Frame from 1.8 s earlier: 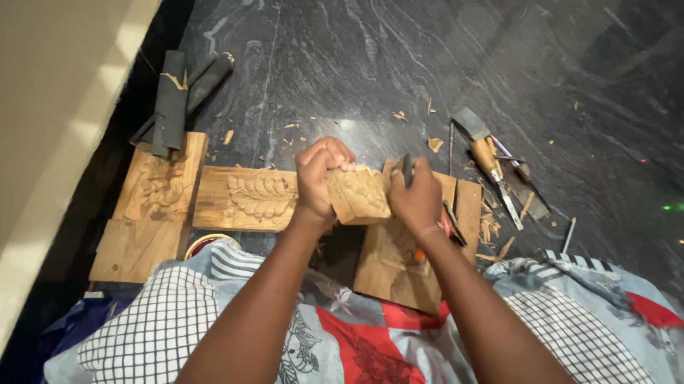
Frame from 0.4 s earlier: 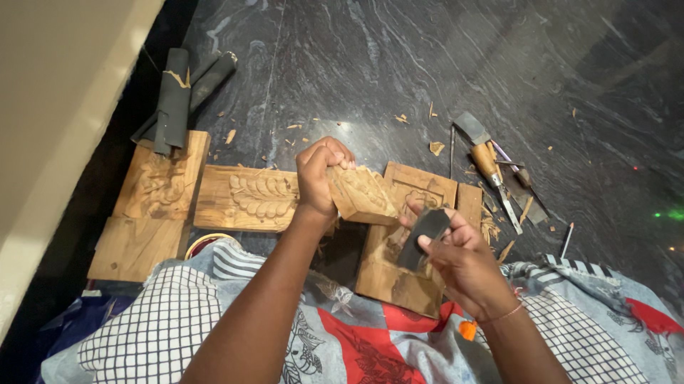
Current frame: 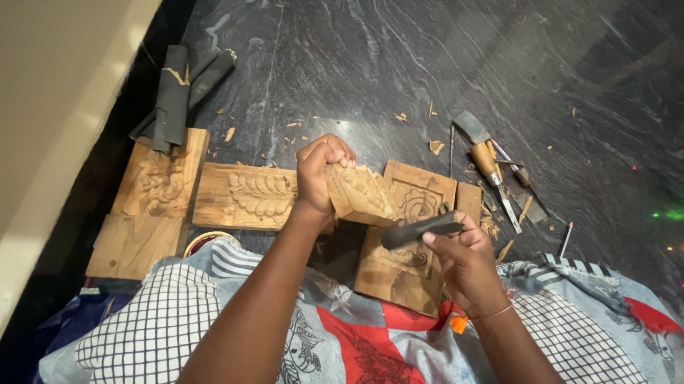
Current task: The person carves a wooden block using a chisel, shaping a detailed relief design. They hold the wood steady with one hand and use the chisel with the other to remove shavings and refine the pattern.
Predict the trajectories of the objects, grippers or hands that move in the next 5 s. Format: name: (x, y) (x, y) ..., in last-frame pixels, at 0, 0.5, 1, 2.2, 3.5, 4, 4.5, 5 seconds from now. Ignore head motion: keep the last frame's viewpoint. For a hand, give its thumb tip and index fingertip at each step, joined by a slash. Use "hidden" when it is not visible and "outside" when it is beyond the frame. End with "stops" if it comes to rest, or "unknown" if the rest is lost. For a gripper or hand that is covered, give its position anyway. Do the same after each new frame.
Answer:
folded piece of dark sandpaper: (421, 230) (433, 225) (415, 243) (398, 247) (401, 235) (405, 229) (458, 230) (421, 228)
right hand: (433, 237)/(438, 225) (448, 227)/(451, 223) (414, 245)/(402, 227) (377, 253)/(388, 227) (387, 252)/(390, 224) (389, 244)/(391, 220) (446, 228)/(453, 226) (399, 220)/(411, 221)

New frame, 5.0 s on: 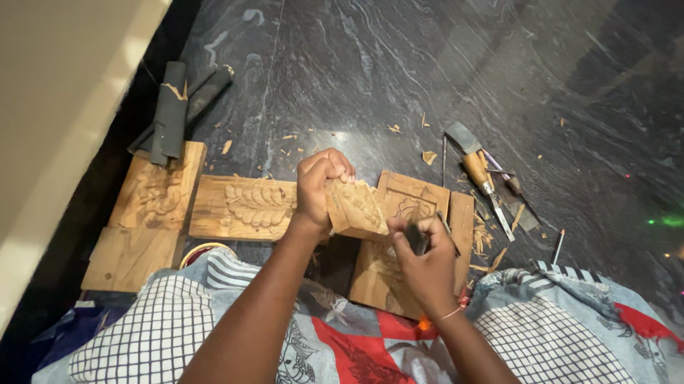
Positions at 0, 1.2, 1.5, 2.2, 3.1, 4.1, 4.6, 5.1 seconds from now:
folded piece of dark sandpaper: (416, 238) (402, 227) (403, 232) (405, 226) (405, 210) (406, 217) (401, 212) (402, 207)
left hand: (333, 167)/(340, 177) (332, 166)/(336, 176) (332, 167)/(336, 177) (344, 167)/(351, 180) (346, 171)/(353, 182) (342, 171)/(349, 185) (332, 161)/(338, 168) (344, 182)/(334, 167)
right hand: (394, 230)/(406, 231) (390, 248)/(394, 225) (381, 263)/(393, 225) (382, 267)/(392, 214) (401, 248)/(389, 213) (400, 245)/(387, 207) (394, 246)/(385, 208) (397, 238)/(385, 199)

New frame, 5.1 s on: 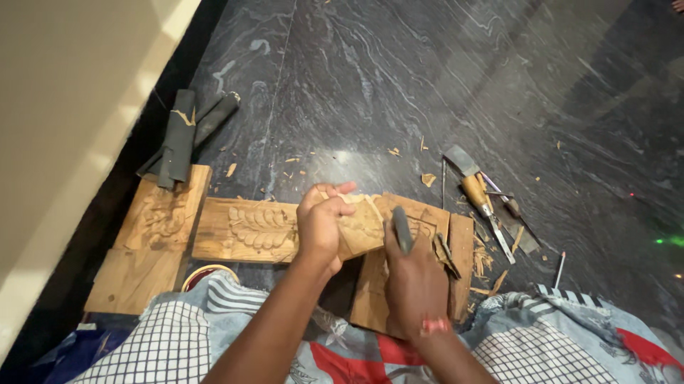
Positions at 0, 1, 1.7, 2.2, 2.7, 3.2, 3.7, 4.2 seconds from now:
small pale carved wooden block: (357, 224) (358, 218) (361, 218) (361, 221) (362, 217) (358, 215) (357, 219) (371, 222)
folded piece of dark sandpaper: (402, 229) (403, 222) (400, 210) (403, 233) (421, 270) (423, 224) (401, 241) (450, 257)
right hand: (397, 261)/(385, 221) (400, 253)/(390, 216) (403, 246)/(390, 215) (404, 256)/(386, 221) (432, 309)/(403, 274) (416, 273)/(402, 233) (404, 278)/(389, 240) (446, 264)/(434, 276)

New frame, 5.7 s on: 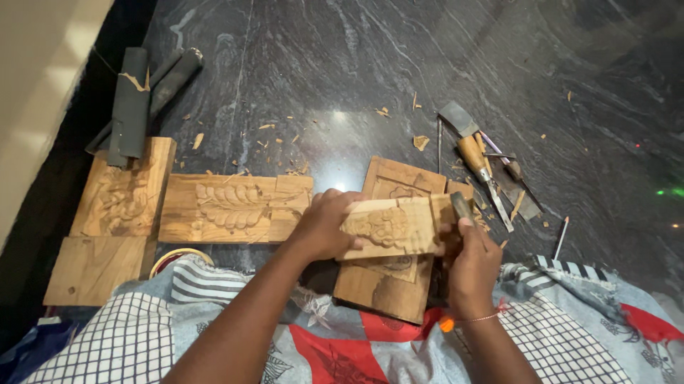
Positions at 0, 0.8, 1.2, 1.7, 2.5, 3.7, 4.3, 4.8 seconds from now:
folded piece of dark sandpaper: (460, 213) (403, 210) (405, 208) (407, 222) (407, 202) (463, 231) (453, 234) (446, 236)
left hand: (359, 247)/(363, 199) (379, 268)/(387, 203) (376, 266)/(388, 208) (377, 270)/(389, 209) (381, 266)/(388, 206) (355, 214)/(375, 182) (352, 205)/(335, 161) (382, 233)/(338, 168)
right hand: (468, 222)/(450, 229) (394, 229)/(399, 204) (400, 232)/(399, 205) (396, 222)/(405, 202) (399, 219)/(403, 198) (477, 232)/(457, 242) (465, 238)/(448, 241) (459, 240)/(449, 243)

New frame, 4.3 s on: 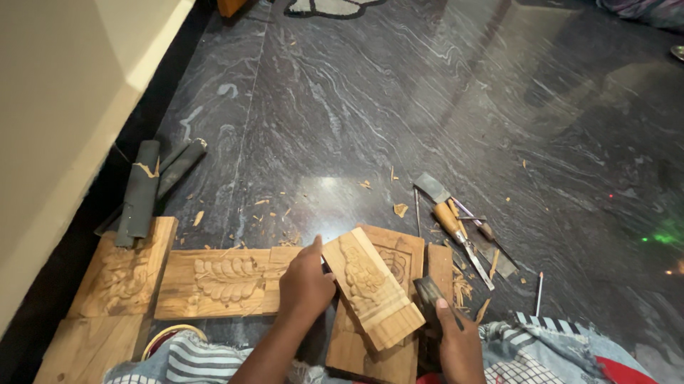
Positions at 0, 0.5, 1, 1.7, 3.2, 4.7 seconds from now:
folded piece of dark sandpaper: (432, 299) (427, 301) (419, 309) (420, 308) (417, 302) (425, 296)
left hand: (333, 276)/(316, 235) (363, 303)/(319, 242) (358, 297)/(336, 249) (362, 293)/(344, 245) (356, 290)/(337, 243) (355, 283)/(323, 251)
right hand: (443, 302)/(429, 306) (439, 305)/(431, 307) (425, 313)/(421, 311) (426, 314)/(419, 312) (423, 306)/(414, 308) (432, 300)/(426, 297)

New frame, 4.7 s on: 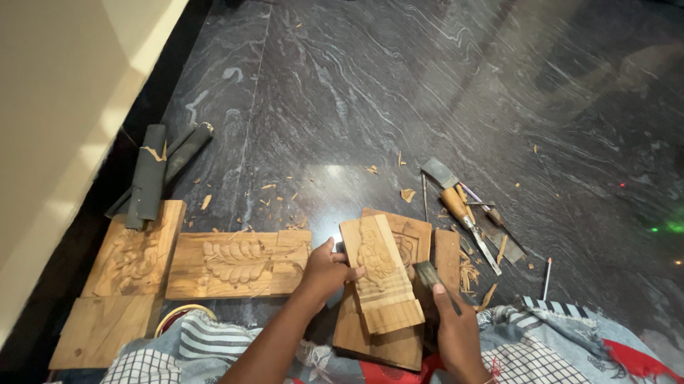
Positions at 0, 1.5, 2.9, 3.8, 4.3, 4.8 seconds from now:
small pale carved wooden block: (379, 272) (378, 273) (374, 255) stops
folded piece of dark sandpaper: (432, 283) (405, 266) (381, 246) (387, 254) (379, 251) (370, 245)
left hand: (361, 270)/(329, 239) (352, 260)/(350, 238) (368, 302)/(348, 233) (370, 310)/(348, 238) (370, 307)/(348, 238) (364, 299)/(356, 246)
right hand: (438, 287)/(432, 284) (406, 288)/(403, 266) (366, 262)/(375, 250) (366, 265)/(396, 250) (361, 256)/(381, 264) (360, 254)/(382, 264)

